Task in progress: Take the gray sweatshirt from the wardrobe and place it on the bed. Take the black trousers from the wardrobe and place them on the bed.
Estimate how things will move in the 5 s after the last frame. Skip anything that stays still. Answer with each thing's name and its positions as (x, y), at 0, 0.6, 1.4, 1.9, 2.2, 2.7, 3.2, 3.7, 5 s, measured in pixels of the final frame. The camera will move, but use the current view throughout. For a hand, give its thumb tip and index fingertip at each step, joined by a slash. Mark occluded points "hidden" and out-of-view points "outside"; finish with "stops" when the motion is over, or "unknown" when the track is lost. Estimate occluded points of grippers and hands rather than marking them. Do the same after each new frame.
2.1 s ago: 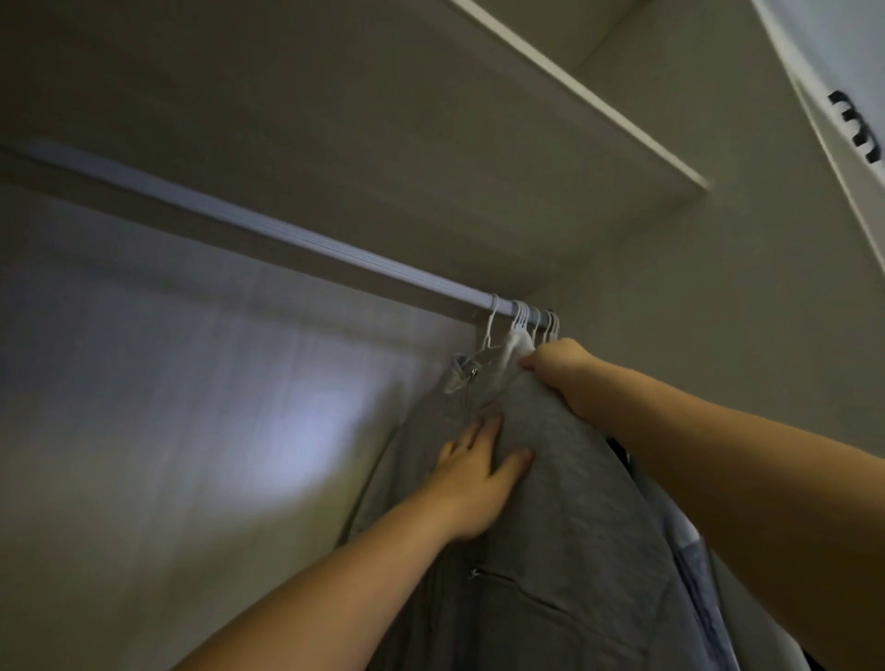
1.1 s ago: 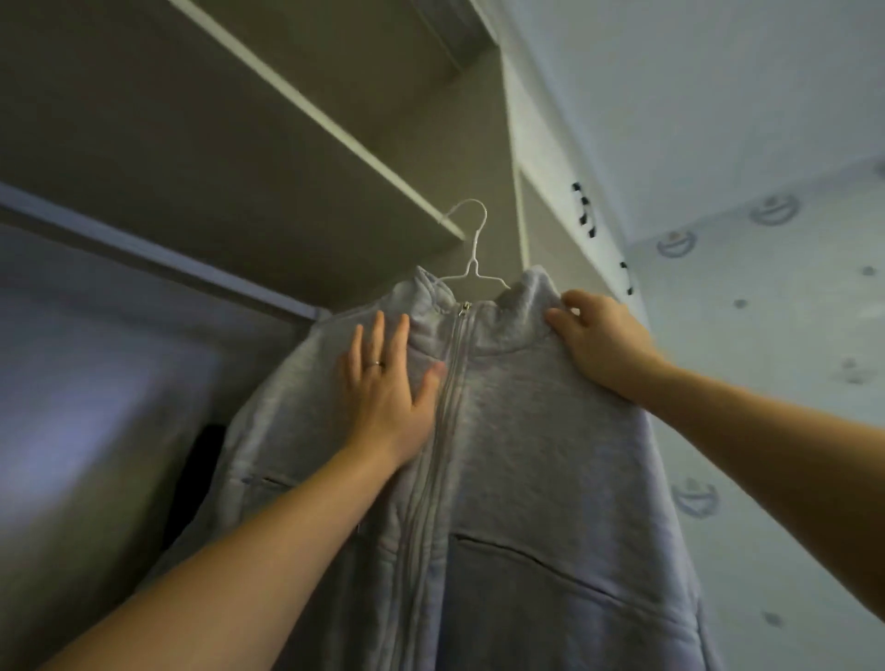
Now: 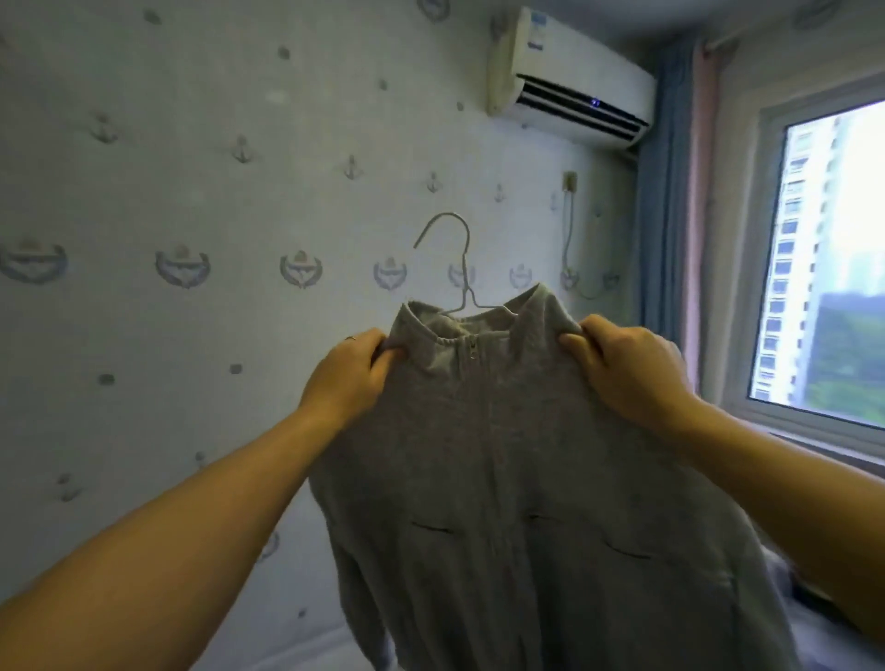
gray zip-up sweatshirt on hanger: (505, 512) (464, 578) (578, 548) (568, 608) (565, 646) (583, 633) (583, 633) (583, 633) hidden
left hand: (396, 346)/(385, 361) (461, 458)/(454, 468) (575, 473)/(570, 477) (574, 543)/(575, 543) (580, 575)/(584, 575) (596, 580)/(598, 571) (619, 563)/(632, 556) outside unknown
right hand: (567, 331)/(581, 342) (554, 511)/(563, 535) (655, 524)/(654, 531) (653, 593)/(651, 595) (646, 627)/(657, 628) (625, 611)/(649, 615) (636, 584)/(669, 592) outside unknown

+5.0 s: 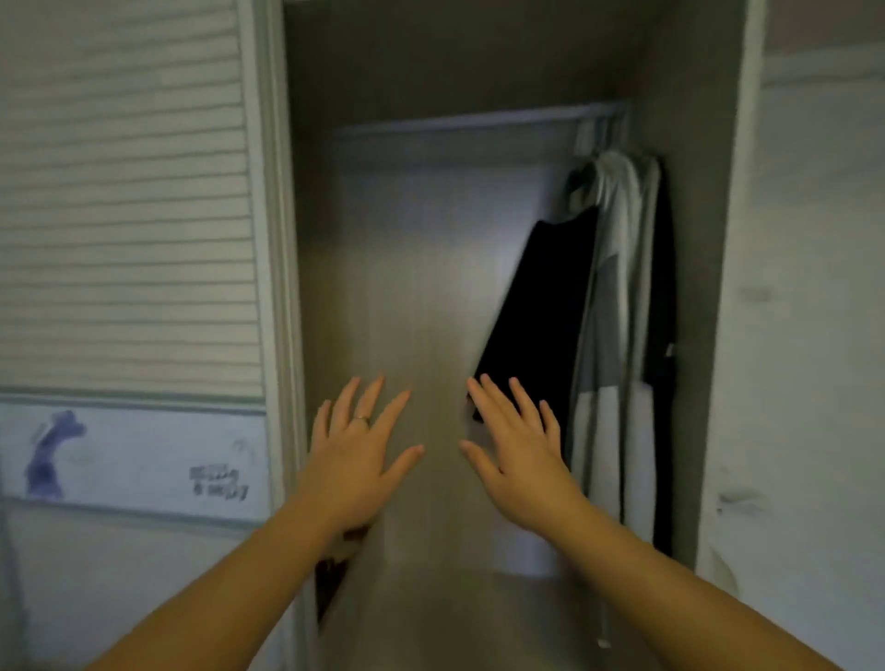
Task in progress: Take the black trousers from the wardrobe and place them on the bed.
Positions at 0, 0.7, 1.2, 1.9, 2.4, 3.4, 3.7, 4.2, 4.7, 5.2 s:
black trousers on hanger: (542, 318) (542, 318) (542, 318) (540, 285) (539, 284) (673, 266) outside hidden hidden hidden
left hand: (421, 442)/(405, 385) (529, 255)/(515, 226) (573, 227)/(563, 209) (552, 219)/(558, 211) (548, 220)/(556, 212) (679, 106)/(661, 58) outside unknown
right hand: (461, 437)/(473, 376) (546, 193)/(555, 157) (572, 183)/(579, 172) (570, 158)/(558, 166) (560, 146)/(550, 156) outside unknown

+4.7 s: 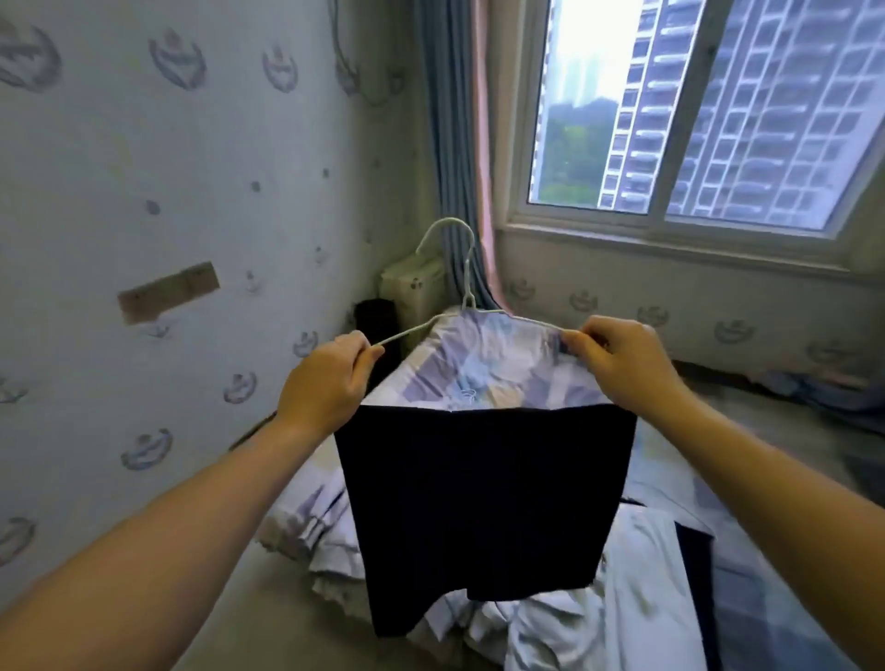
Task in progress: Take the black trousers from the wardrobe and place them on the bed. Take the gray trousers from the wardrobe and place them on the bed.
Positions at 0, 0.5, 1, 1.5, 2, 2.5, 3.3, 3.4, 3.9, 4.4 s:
black trousers on hanger: (484, 505) (548, 573) (574, 566) (563, 577) (561, 595) (561, 595) (561, 595) (561, 595) (561, 595) hidden
left hand: (375, 345)/(361, 367) (498, 405)/(471, 419) (539, 418)/(522, 428) (528, 438)/(520, 445) (523, 457)/(519, 444) (522, 420)/(517, 403) (493, 438)/(461, 415) (486, 455)/(452, 433) outside unknown
right hand: (564, 334)/(574, 355) (636, 437)/(638, 454) (645, 438)/(649, 452) (616, 448)/(610, 450) (573, 472)/(584, 464) (551, 426)/(566, 418) (522, 428)/(514, 403) (514, 441)/(501, 415) outside/(379, 650) unknown

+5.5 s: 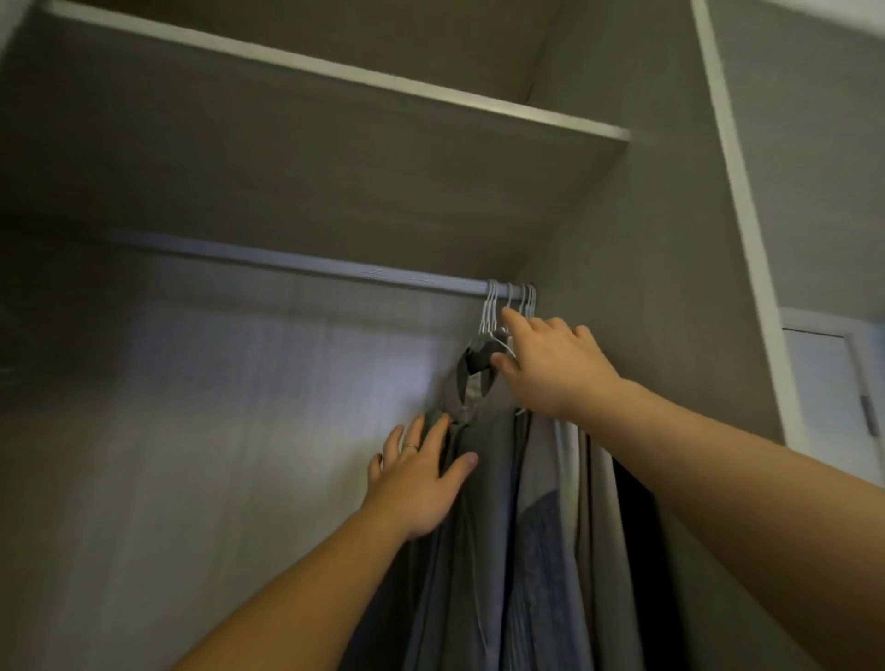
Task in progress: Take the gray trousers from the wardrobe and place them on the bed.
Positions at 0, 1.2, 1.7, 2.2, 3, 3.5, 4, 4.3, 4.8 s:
gray trousers on hanger: (449, 574) (465, 524) (462, 519) (469, 503) hidden hidden hidden hidden hidden
left hand: (471, 450)/(445, 410) (459, 430)/(457, 407) (439, 440)/(436, 412) (425, 396)/(411, 359) (854, 281)/(863, 301) unknown
right hand: (494, 350)/(506, 309) (475, 337)/(464, 344) (456, 316)/(439, 329) (468, 316)/(453, 318) unknown

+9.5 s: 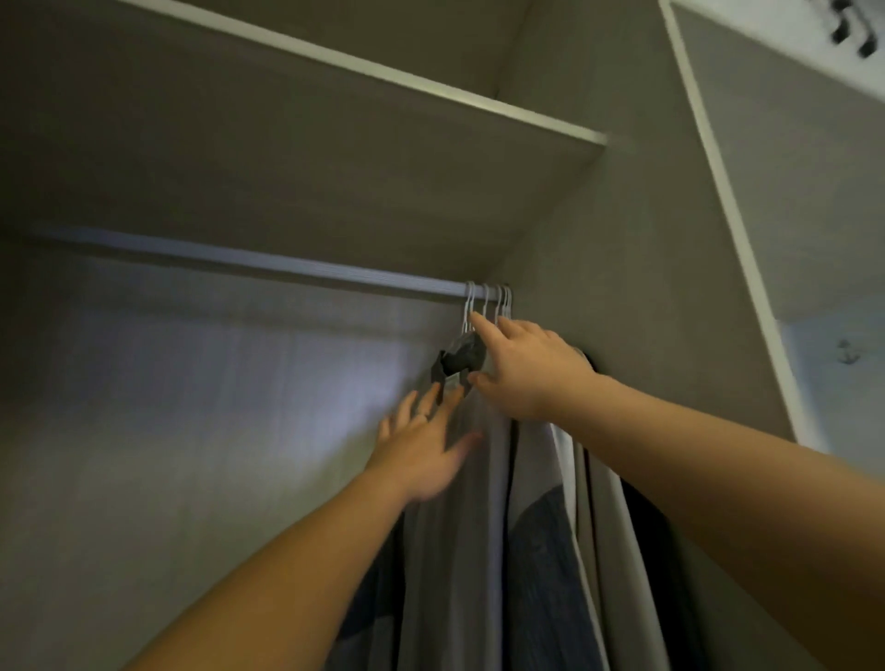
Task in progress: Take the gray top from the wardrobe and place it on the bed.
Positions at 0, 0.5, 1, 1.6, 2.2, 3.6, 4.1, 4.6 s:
gray dark-collared jacket on hanger: (477, 533) (477, 533) (452, 512) (439, 508) (726, 545) hidden hidden hidden
left hand: (480, 426)/(460, 381) (476, 424)/(465, 390) (443, 418)/(439, 389) (446, 407)/(429, 364) (601, 312)/(535, 268) unknown
right hand: (468, 369)/(475, 306) (466, 364)/(477, 347) (457, 341)/(459, 345) (447, 311)/(452, 330) (804, 161)/(839, 183) unknown

